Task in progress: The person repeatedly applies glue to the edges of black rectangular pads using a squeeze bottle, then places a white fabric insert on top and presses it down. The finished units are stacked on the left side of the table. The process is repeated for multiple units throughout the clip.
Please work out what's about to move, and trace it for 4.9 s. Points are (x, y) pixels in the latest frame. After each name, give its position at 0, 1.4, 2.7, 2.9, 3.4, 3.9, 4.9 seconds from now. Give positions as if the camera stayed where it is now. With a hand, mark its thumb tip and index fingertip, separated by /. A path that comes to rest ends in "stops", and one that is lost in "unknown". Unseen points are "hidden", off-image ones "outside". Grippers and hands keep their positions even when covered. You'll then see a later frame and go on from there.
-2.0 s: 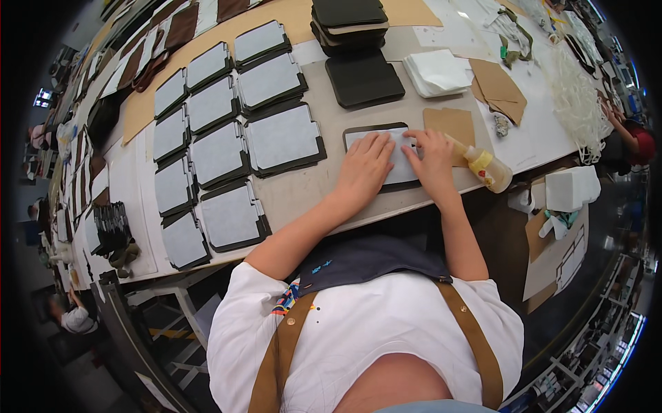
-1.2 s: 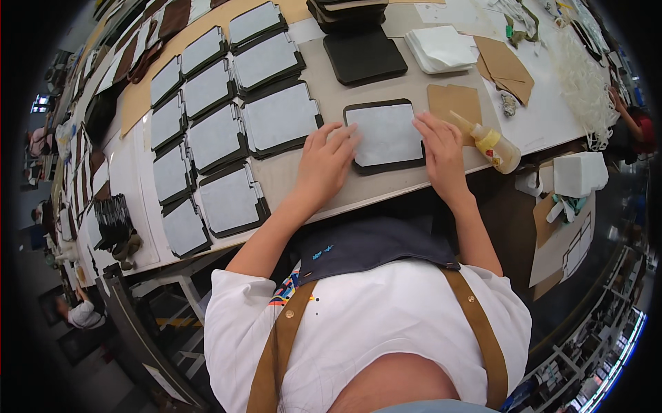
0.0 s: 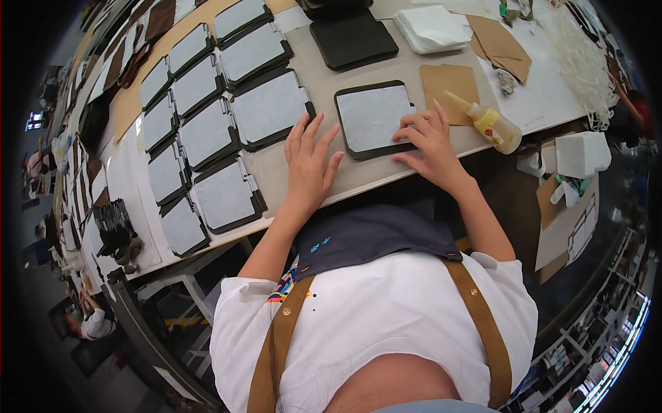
glue squeeze bottle with yellow label: (495, 129) (495, 129) (505, 110) (468, 101) (463, 107) (452, 108) (385, 99)
black pad with white fabric lining: (375, 120) (171, 121) (159, 121) stops
left hand: (338, 152)/(336, 126) (144, 129)/(147, 128) (299, 77)/(305, 70) (326, 83)/(320, 82) (322, 85)/(316, 84) unknown
right hand: (399, 156)/(401, 141) (427, 129)/(427, 122) (526, 123)/(519, 107) (479, 105)/(495, 93) (469, 109)/(491, 99) (451, 114)/(480, 100) (385, 112)/(411, 71)

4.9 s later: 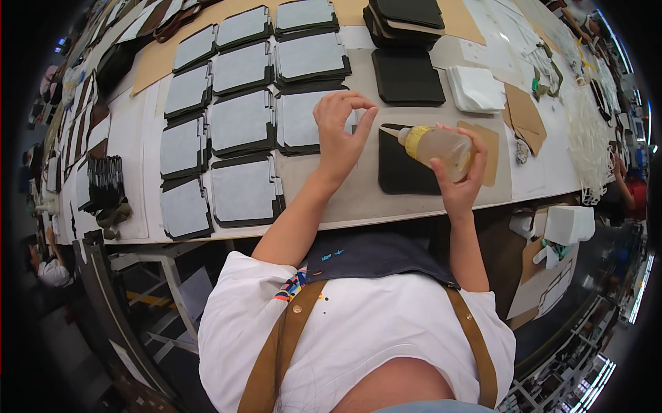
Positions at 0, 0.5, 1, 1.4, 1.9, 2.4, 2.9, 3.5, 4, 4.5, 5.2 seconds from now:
glue squeeze bottle with yellow label: (434, 148) (439, 129) (440, 151) (479, 157) (501, 137) (498, 139) (501, 154) (503, 168) (501, 174) (497, 213) (475, 232)
right hand: (428, 158)/(460, 129) (440, 138)/(459, 104) (444, 158)/(458, 122) (504, 163)/(492, 133) (511, 139)/(518, 121) (504, 140)/(512, 119) (501, 158)/(514, 130) (504, 177)/(516, 145) (503, 183)/(515, 149) (507, 223)/(513, 210) (462, 237)/(503, 233)

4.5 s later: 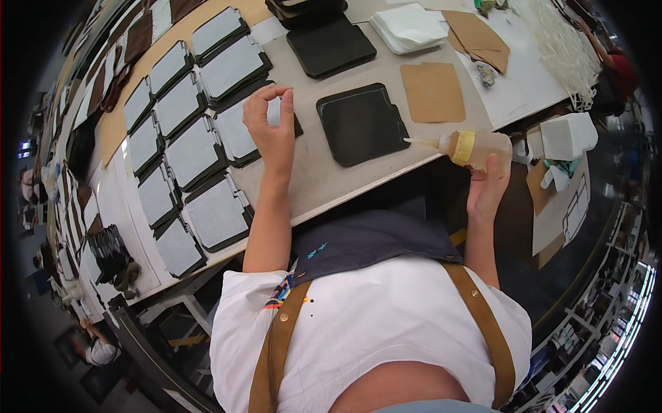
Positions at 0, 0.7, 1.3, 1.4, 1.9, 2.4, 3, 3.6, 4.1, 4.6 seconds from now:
glue squeeze bottle with yellow label: (475, 149) (450, 177) (403, 185) (392, 186) (480, 125) stops
white fabric insert: hidden hidden hidden hidden hidden (410, 22) (509, 14) (337, 123) (369, 141) (366, 134)
left hand: (291, 94)/(288, 94) (293, 93)/(289, 94) (292, 92)/(290, 92) (292, 92)/(290, 92) (295, 95)/(291, 94) (303, 97)/(297, 96) (312, 97)/(308, 89) (313, 104)/(333, 82) (350, 139)/(342, 112) (335, 132)/(342, 127)
right hand: (491, 156)/(497, 139) (442, 187)/(488, 168) (390, 206)/(439, 171) (382, 207)/(431, 169) (498, 132)/(505, 127) (406, 39)/(413, 38) (515, 14)/(512, 17) (378, 145)/(384, 116) (396, 127)/(392, 116) (398, 117)/(392, 110)

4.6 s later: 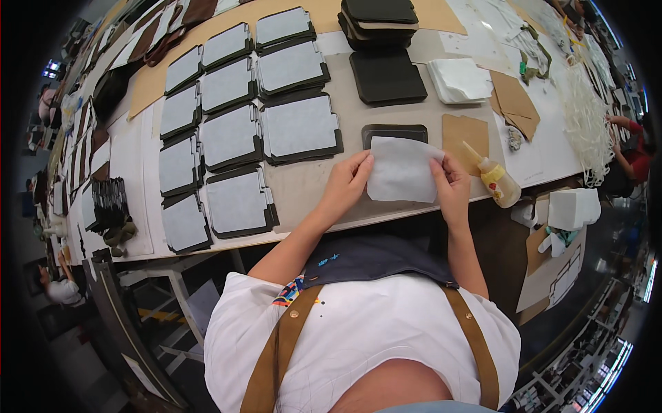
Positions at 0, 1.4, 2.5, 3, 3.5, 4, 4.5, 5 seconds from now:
white fabric insert: (402, 169) (397, 157) stops
left hand: (372, 159)/(378, 156) (375, 161)/(371, 145) (366, 163)/(363, 137) (386, 178)/(371, 134) (389, 213)/(395, 165) (385, 220)/(397, 170) (388, 222)/(397, 174) (354, 206)/(366, 183)
right hand: (432, 161)/(427, 153) (424, 147)/(429, 139) (425, 147)/(433, 131) (410, 177)/(431, 131) (406, 203)/(420, 158) (412, 214)/(415, 165) (409, 218)/(414, 179) (399, 195)/(401, 184)

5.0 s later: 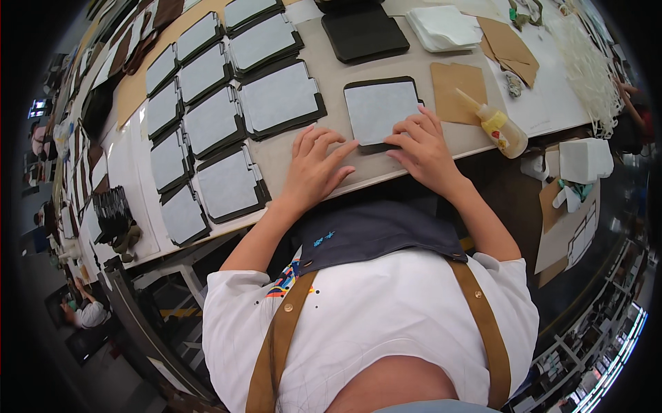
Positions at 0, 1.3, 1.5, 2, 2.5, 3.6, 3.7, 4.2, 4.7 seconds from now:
glue squeeze bottle with yellow label: (502, 132) (502, 132) (502, 132) (502, 132) (502, 132) (516, 132) (521, 125) (473, 107) (471, 108)
black rectangular pad: (384, 114) (384, 114) (384, 113) (374, 123) (188, 158) (169, 161) stops
white fabric insert: (382, 113) (382, 113) (382, 111) (373, 121) (188, 157) (168, 160) stops
left hand: (348, 171)/(356, 144) (336, 148)/(345, 137) (336, 147)/(345, 136) (360, 117)/(361, 125) (170, 156)/(173, 159) (233, 80)/(236, 84) (273, 70)/(273, 74) (325, 82)/(320, 82) (323, 82)/(319, 83)
right hand: (394, 153)/(393, 141) (368, 151)/(371, 144) (368, 153)/(370, 146) (372, 162)/(377, 155) (388, 148)/(387, 138) (527, 144)/(531, 132) (534, 140)/(534, 123) (484, 111)/(501, 98) (479, 111)/(497, 97)

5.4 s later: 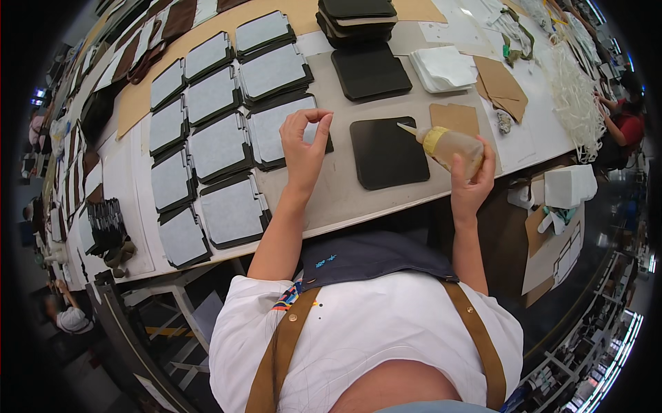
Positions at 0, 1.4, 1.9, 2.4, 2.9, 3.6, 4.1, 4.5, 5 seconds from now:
glue squeeze bottle with yellow label: (452, 150) (406, 115) (412, 146) (481, 111) (468, 109) (473, 126) (479, 134) (480, 141) (479, 147)
right hand: (454, 155)/(476, 137) (423, 119)/(428, 79) (431, 147)/(429, 107) (506, 114)/(490, 99) (475, 110)/(486, 86) (479, 129)/(489, 99) (483, 139)/(494, 107) (484, 146)/(495, 113) (484, 153)/(494, 119)

